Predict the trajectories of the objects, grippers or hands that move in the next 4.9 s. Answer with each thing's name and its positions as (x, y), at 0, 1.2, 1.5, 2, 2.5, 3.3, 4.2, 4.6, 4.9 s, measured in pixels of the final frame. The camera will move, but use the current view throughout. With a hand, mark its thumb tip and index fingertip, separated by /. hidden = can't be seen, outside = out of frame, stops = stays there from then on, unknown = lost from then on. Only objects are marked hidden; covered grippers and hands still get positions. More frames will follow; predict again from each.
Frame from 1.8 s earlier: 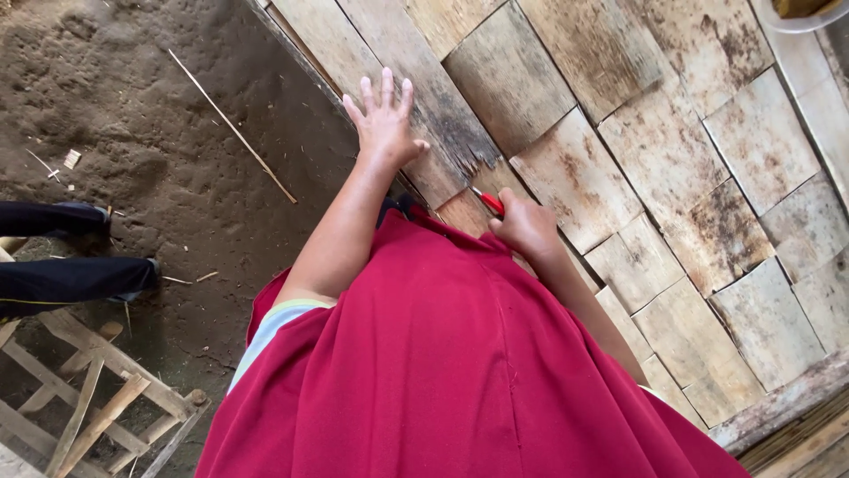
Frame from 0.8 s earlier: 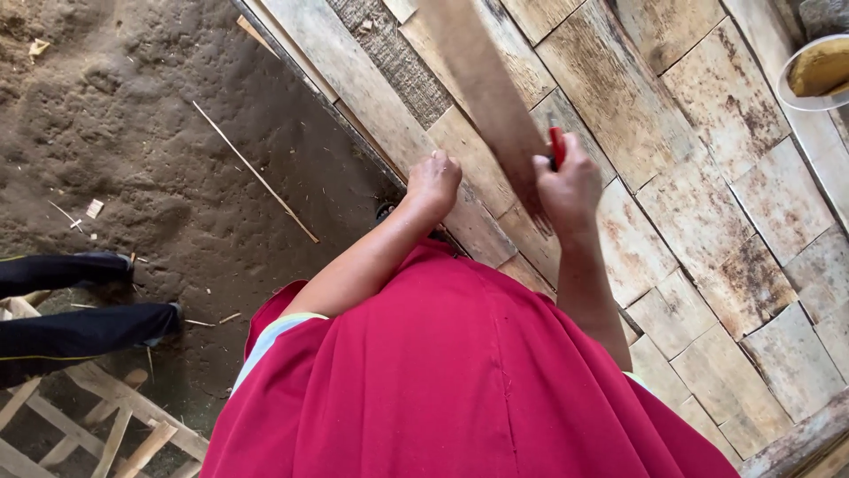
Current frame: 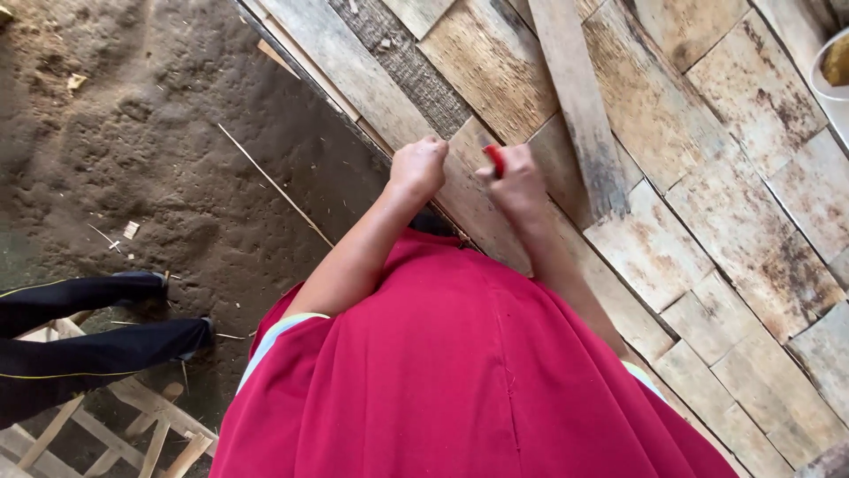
red utility knife: (495, 159) (358, 22) (331, 8) outside outside (389, 2) (468, 138) stops
long pale veneer strip with gray stains: (365, 82) outside outside outside outside outside outside outside outside
left hand: (436, 167)/(440, 159) (308, 7)/(324, 17) outside/(311, 2) outside outside outside (339, 53)/(378, 9) (342, 44)/(375, 3) (340, 41)/(374, 6)
right hand: (480, 172)/(491, 160) (320, 51)/(365, 29) (303, 46)/(345, 6) (312, 17)/outside outside outside (446, 130)/(458, 136) (445, 133)/(453, 137) (445, 136)/(452, 139)

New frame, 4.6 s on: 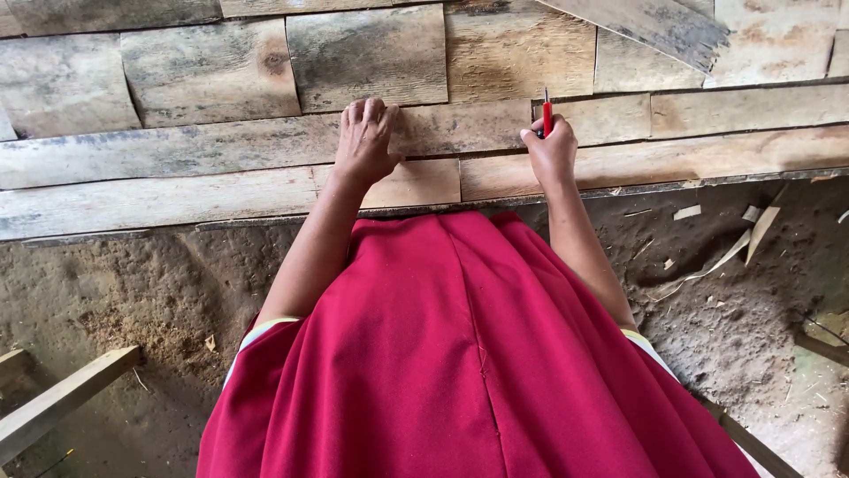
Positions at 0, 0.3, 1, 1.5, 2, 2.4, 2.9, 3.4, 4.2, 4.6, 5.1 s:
red utility knife: (547, 117) (546, 120) (554, 123) (555, 125) (508, 107) (473, 32) (464, 31) (462, 32) (473, 115) (482, 136) (521, 140)
left hand: (395, 161)/(394, 111) (393, 160)/(394, 113) (400, 159)/(399, 115) (404, 159)/(405, 118) (396, 144)/(398, 117) (303, 72)/(291, 55) (303, 65)/(293, 72) (304, 70)/(295, 76) (388, 156)/(386, 131) (392, 154)/(387, 118) (392, 159)/(383, 114)
right hand: (523, 135)/(532, 131) (525, 138)/(532, 133) (528, 140)/(539, 135) (528, 140)/(540, 134) (488, 113)/(501, 110) (450, 45)/(462, 41) (446, 47)/(457, 52) (443, 50)/(451, 52) (458, 108)/(466, 112) (477, 137)/(496, 121) (502, 145)/(539, 126)

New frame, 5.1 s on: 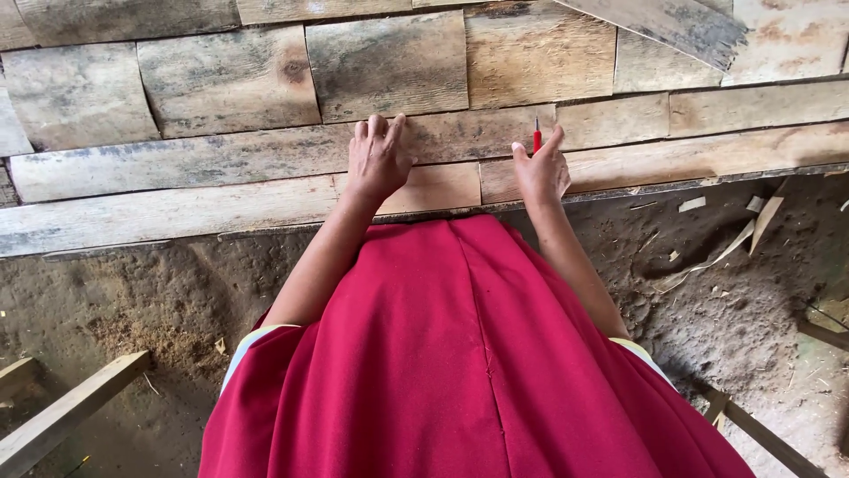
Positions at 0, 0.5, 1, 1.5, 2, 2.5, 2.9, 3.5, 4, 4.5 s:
red utility knife: (537, 141) (526, 145) (527, 141) (418, 141) (411, 138) (416, 165) (414, 180) (412, 177) (410, 141) (421, 184)
left hand: (409, 164)/(401, 119) (410, 164)/(401, 119) (402, 163)/(398, 129) (399, 164)/(397, 124) (396, 163)/(398, 125) stops
right hand: (518, 147)/(555, 126) (517, 146)/(552, 128) (509, 138)/(535, 133) (413, 144)/(423, 141) (406, 145)/(418, 139) (402, 142)/(413, 138) (403, 163)/(416, 153) (406, 184)/(419, 184) (404, 143)/(417, 137) (401, 142)/(414, 138)

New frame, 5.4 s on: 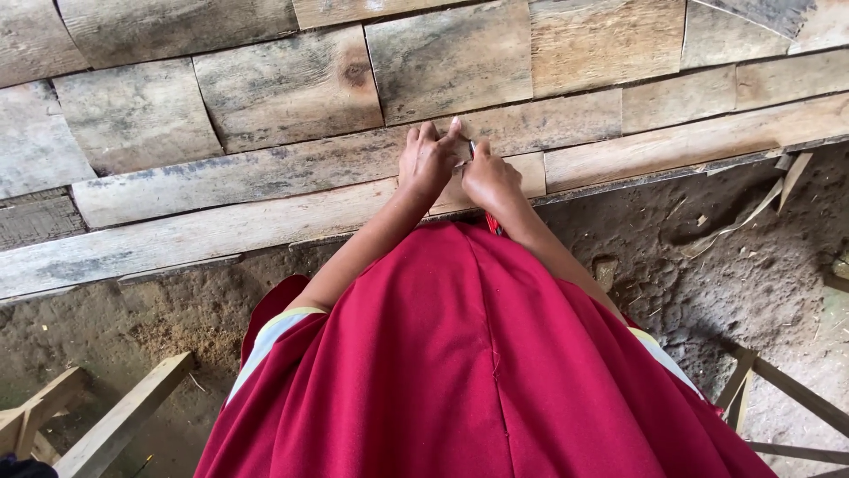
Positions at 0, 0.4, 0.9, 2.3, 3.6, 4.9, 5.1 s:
red utility knife: (483, 191) (475, 169) (474, 139) (483, 197) (592, 115) (531, 156) (484, 157)
right hand: (471, 164)/(480, 157) (475, 180)/(480, 176) (471, 141)/(481, 137) (478, 168)/(481, 155) (578, 128)/(588, 121) (529, 150)/(529, 152) (485, 164)/(491, 164)

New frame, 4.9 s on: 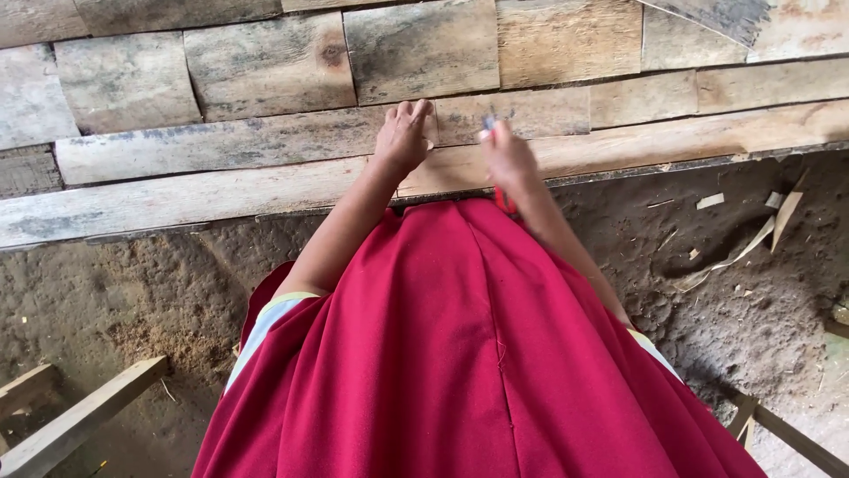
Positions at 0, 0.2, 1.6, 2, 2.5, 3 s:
red utility knife: (492, 141) (451, 145) (442, 150) stops
right hand: (489, 133)/(492, 138) (451, 150)/(458, 152) (439, 157)/(447, 154) (437, 157)/(445, 156) stops

